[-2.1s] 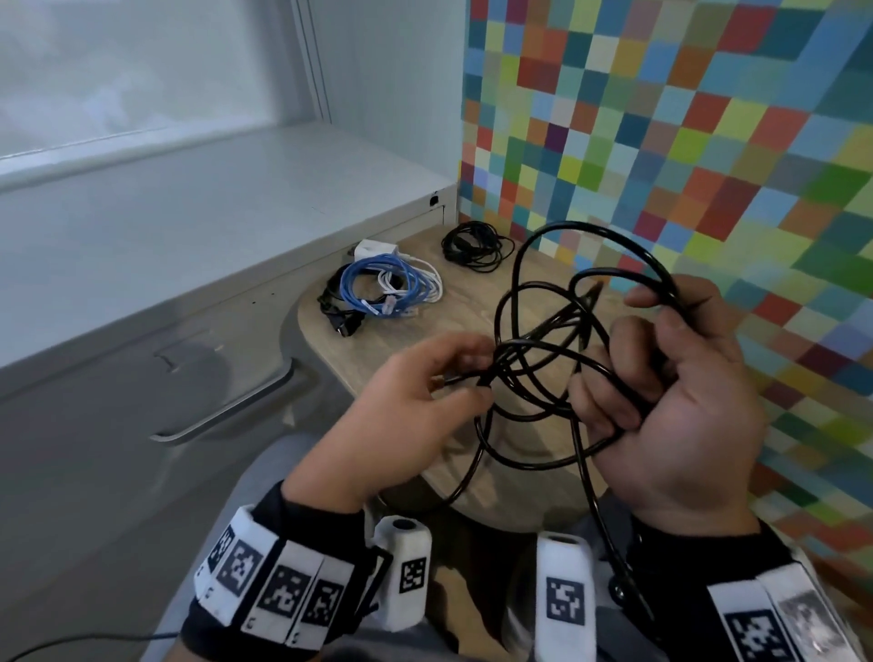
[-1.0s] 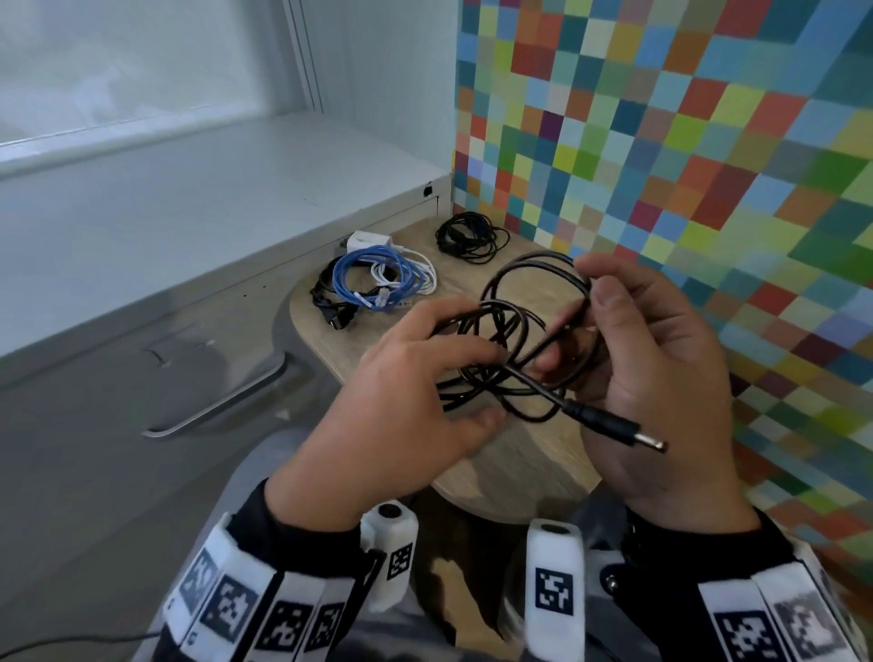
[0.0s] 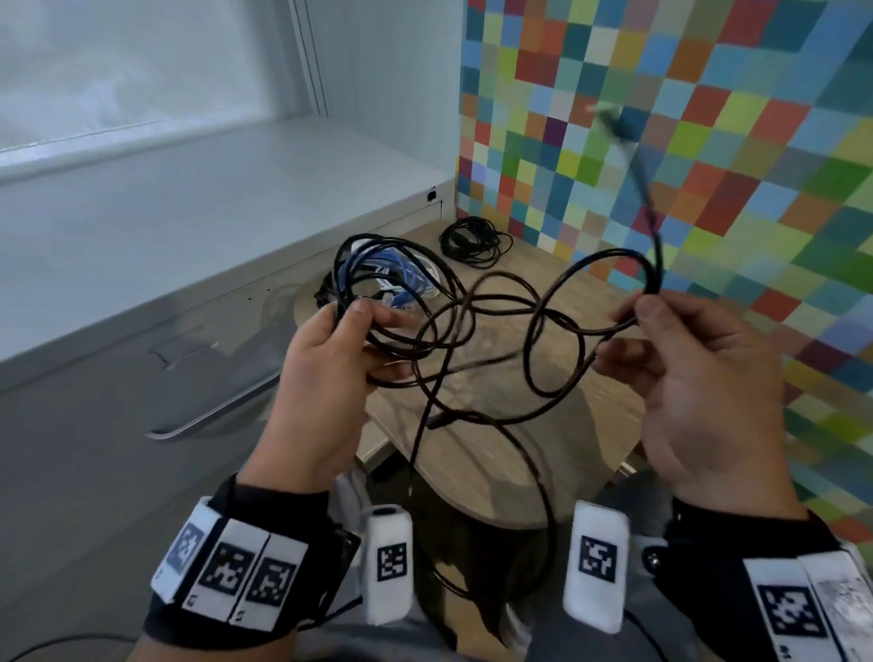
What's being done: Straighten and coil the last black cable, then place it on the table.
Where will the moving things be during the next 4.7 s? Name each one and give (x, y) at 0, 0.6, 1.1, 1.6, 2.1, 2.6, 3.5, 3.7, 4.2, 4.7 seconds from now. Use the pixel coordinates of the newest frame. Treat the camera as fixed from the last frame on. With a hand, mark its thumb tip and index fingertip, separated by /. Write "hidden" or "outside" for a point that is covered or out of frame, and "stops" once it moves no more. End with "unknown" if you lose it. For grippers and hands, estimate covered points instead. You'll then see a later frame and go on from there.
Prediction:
long black cable with barrel plug: (457, 325) (427, 301) (396, 292) (453, 328) (506, 368) (386, 357) (417, 391) (430, 407) (452, 413) (494, 390)
left hand: (366, 304)/(389, 318) (329, 285)/(345, 283) (288, 278)/(297, 272) (370, 307)/(331, 246) (515, 375)/(523, 322) (322, 252)/(369, 289) (405, 321)/(398, 276) (392, 314)/(411, 296) (433, 298)/(454, 272) (485, 403)/(473, 370)
right hand: (639, 301)/(631, 302) (668, 322)/(687, 270) (648, 296)/(646, 279) (539, 321)/(533, 310) (510, 327)/(510, 307) (646, 279)/(661, 263) (665, 283)/(675, 266) (566, 346)/(571, 295) (440, 426)/(432, 394) (534, 329)/(520, 340)

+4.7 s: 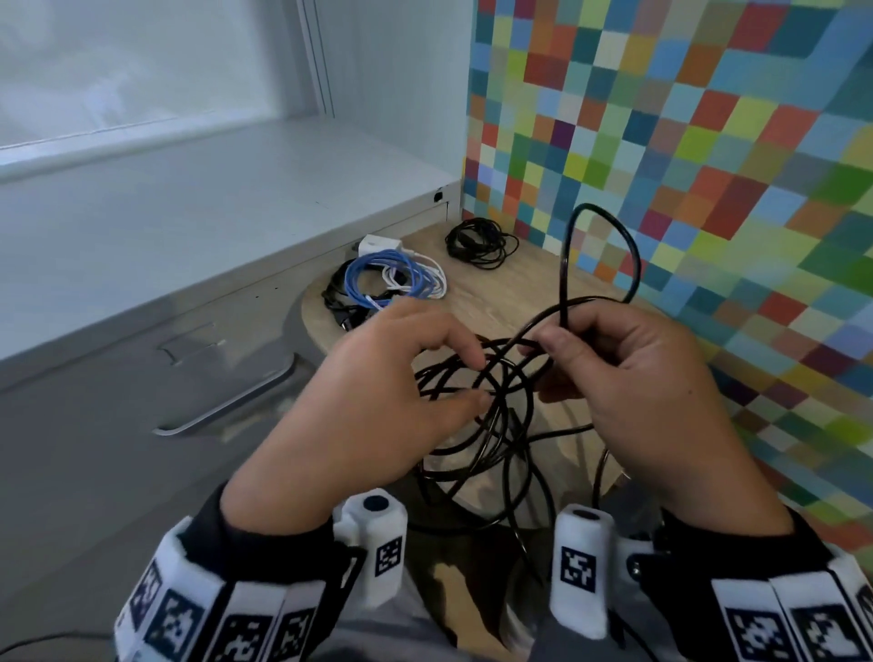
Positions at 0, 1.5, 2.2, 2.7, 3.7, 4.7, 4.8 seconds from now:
long black cable with barrel plug: (505, 389) (490, 370) (470, 379) (495, 368) (541, 339) (550, 377) (568, 358)
left hand: (496, 402)/(485, 369) (402, 321)/(431, 291) (420, 355)/(403, 347) (408, 312)/(437, 316) (407, 299)/(402, 309) (457, 365)/(444, 381) (387, 296)/(386, 333)
right hand: (544, 329)/(531, 339) (553, 331)/(578, 236) (805, 220)/(764, 239) (591, 317)/(567, 293) (640, 325)/(642, 302) (634, 307)/(648, 306) (668, 306)/(687, 300)

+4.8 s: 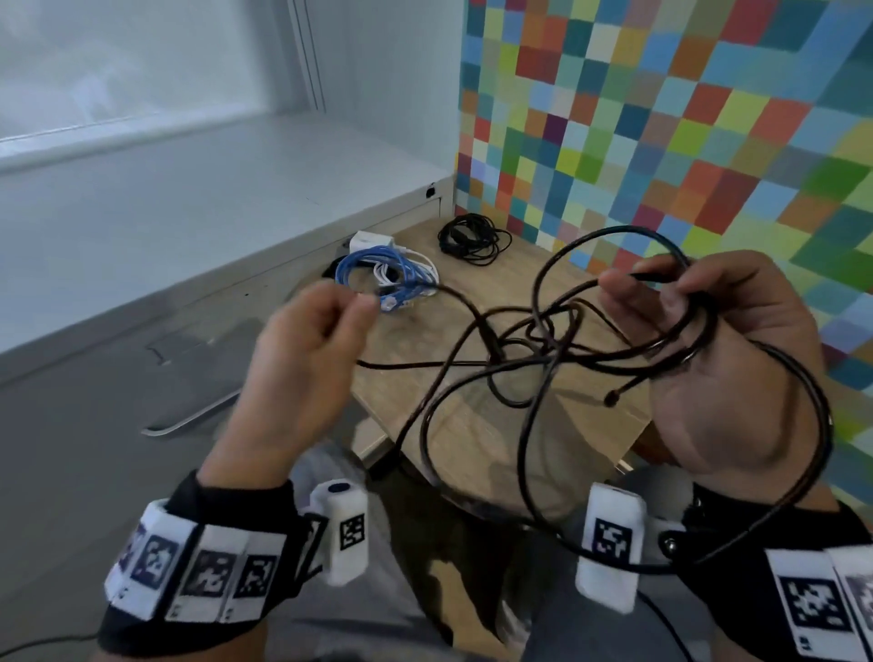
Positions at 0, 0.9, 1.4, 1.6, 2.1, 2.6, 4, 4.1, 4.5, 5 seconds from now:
long black cable with barrel plug: (559, 355) (542, 358) (494, 344) (451, 373) (435, 402) (457, 409) (488, 414) (479, 371) (473, 345) (459, 352)
left hand: (376, 293)/(376, 331) (480, 358)/(489, 374) (299, 267)/(329, 265) (308, 265)/(336, 270) (334, 320)/(377, 254) (374, 321)/(394, 233) (373, 270)/(391, 341) (293, 255)/(325, 298) (256, 251)/(271, 266) (330, 261)/(326, 245)
right hand: (660, 301)/(679, 296) (609, 304)/(602, 310) (666, 308)/(663, 259) (622, 303)/(613, 270) (588, 375)/(588, 330) (592, 381)/(582, 347) (588, 312)/(577, 313) (646, 299)/(633, 306) (666, 317)/(668, 282) (466, 398)/(461, 349)

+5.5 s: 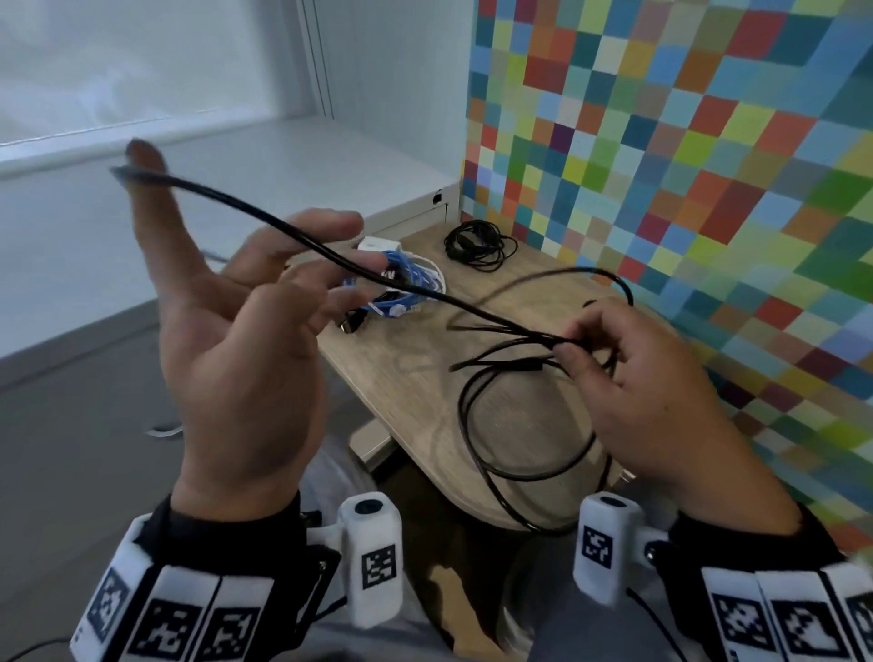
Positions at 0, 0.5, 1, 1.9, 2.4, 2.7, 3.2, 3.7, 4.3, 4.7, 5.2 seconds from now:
long black cable with barrel plug: (518, 341) (520, 364) (497, 394) (513, 380) (467, 392) (530, 436) (473, 425) (462, 419) (478, 434) (479, 438) (490, 444)
left hand: (314, 275)/(185, 145) (361, 268)/(376, 335) (483, 383)/(489, 354) (420, 314)/(438, 329) (343, 301)/(363, 287) (493, 368)/(523, 337) (462, 336)/(470, 337) (401, 312)/(401, 327) (459, 338)/(470, 323) (417, 316)/(428, 309) (393, 307)/(388, 281)
right hand: (558, 345)/(563, 353) (576, 349)/(566, 346) (528, 354)/(524, 349) (583, 355)/(589, 329) (732, 305)/(716, 291) (651, 298)/(636, 310) (602, 339)/(597, 248) (817, 247)/(764, 252) (583, 295)/(549, 311) (769, 252)/(711, 252) (654, 327)/(604, 289)

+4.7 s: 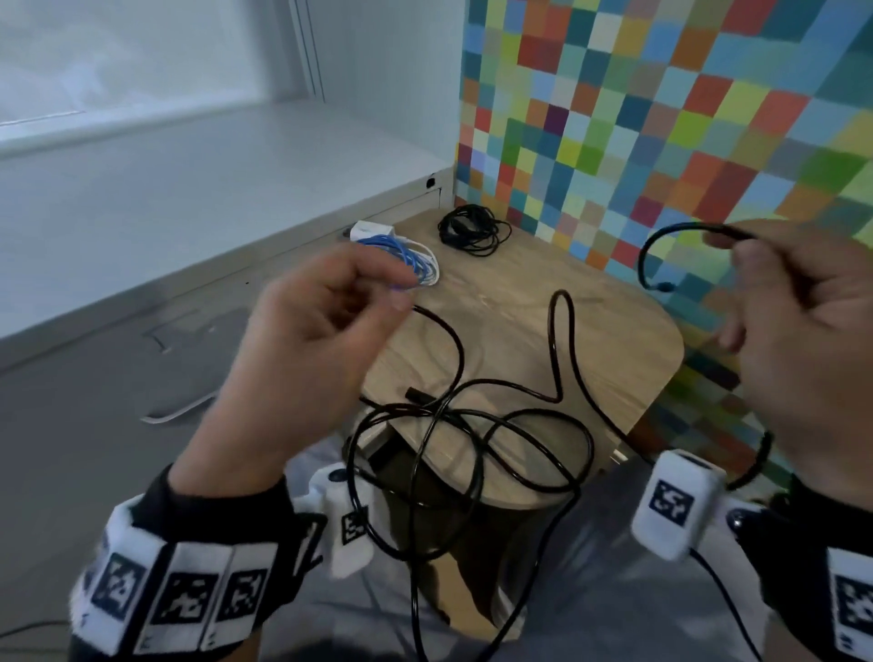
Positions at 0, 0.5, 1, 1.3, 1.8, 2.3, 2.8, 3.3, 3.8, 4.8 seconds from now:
long black cable with barrel plug: (471, 416) (482, 423) (475, 429) (485, 438) (527, 399) (503, 363) (562, 396) (521, 300) (445, 234) (507, 352)
left hand: (408, 296)/(419, 288) (384, 288)/(379, 262) (338, 259)/(345, 323) (304, 260)/(310, 263) (487, 404)/(527, 359) (486, 306)/(507, 340) (459, 312)/(486, 322) (449, 313)/(432, 369) (296, 231)/(347, 237) (452, 350)/(437, 410)
right hand: (758, 227)/(701, 230) (645, 307)/(596, 269) (648, 269)/(629, 294) (718, 247)/(673, 261) (625, 288)/(578, 252) (519, 334)/(456, 286) (556, 331)/(553, 336) (568, 316)/(569, 304) (575, 318)/(576, 331) (550, 352)/(555, 335)

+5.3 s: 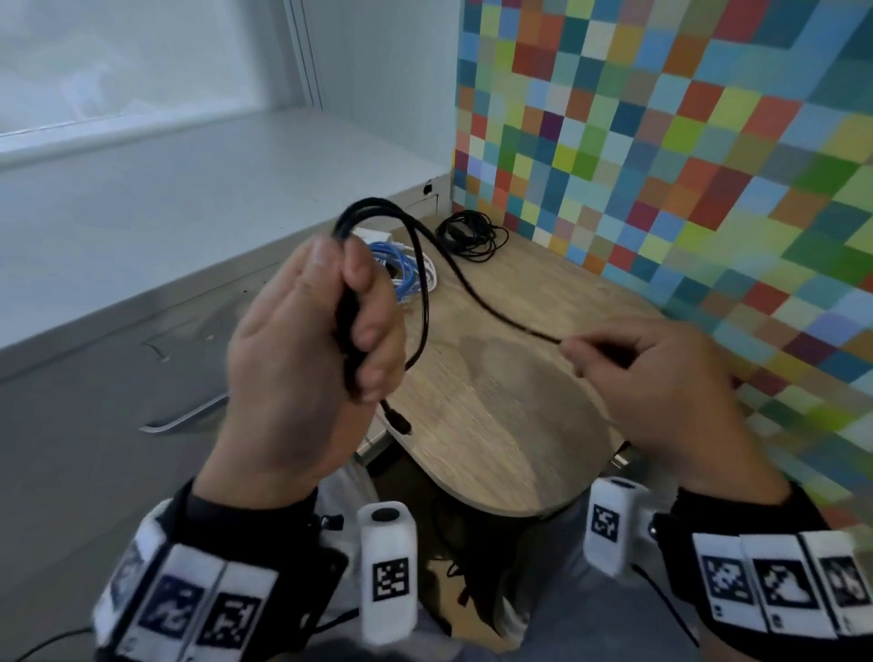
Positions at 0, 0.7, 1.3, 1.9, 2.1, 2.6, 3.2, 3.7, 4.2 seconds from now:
long black cable with barrel plug: (423, 280) (479, 310) (484, 360) (473, 343) (476, 342) (390, 281) (490, 329) (480, 364) (394, 286)
left hand: (334, 251)/(363, 291) (495, 338)/(482, 373) (443, 324)/(429, 390) (413, 284)/(434, 336) (417, 290)/(454, 319) (306, 248)/(324, 273) (485, 331)/(474, 370) (447, 328)/(440, 387) (329, 248)/(359, 297)
right hand: (563, 345)/(558, 345) (468, 382)/(484, 384) (522, 350)/(509, 385) (540, 305)/(510, 343) (526, 312)/(500, 339) (590, 337)/(592, 339) (480, 393)/(469, 403) (553, 350)/(569, 342) (555, 341)/(560, 357)

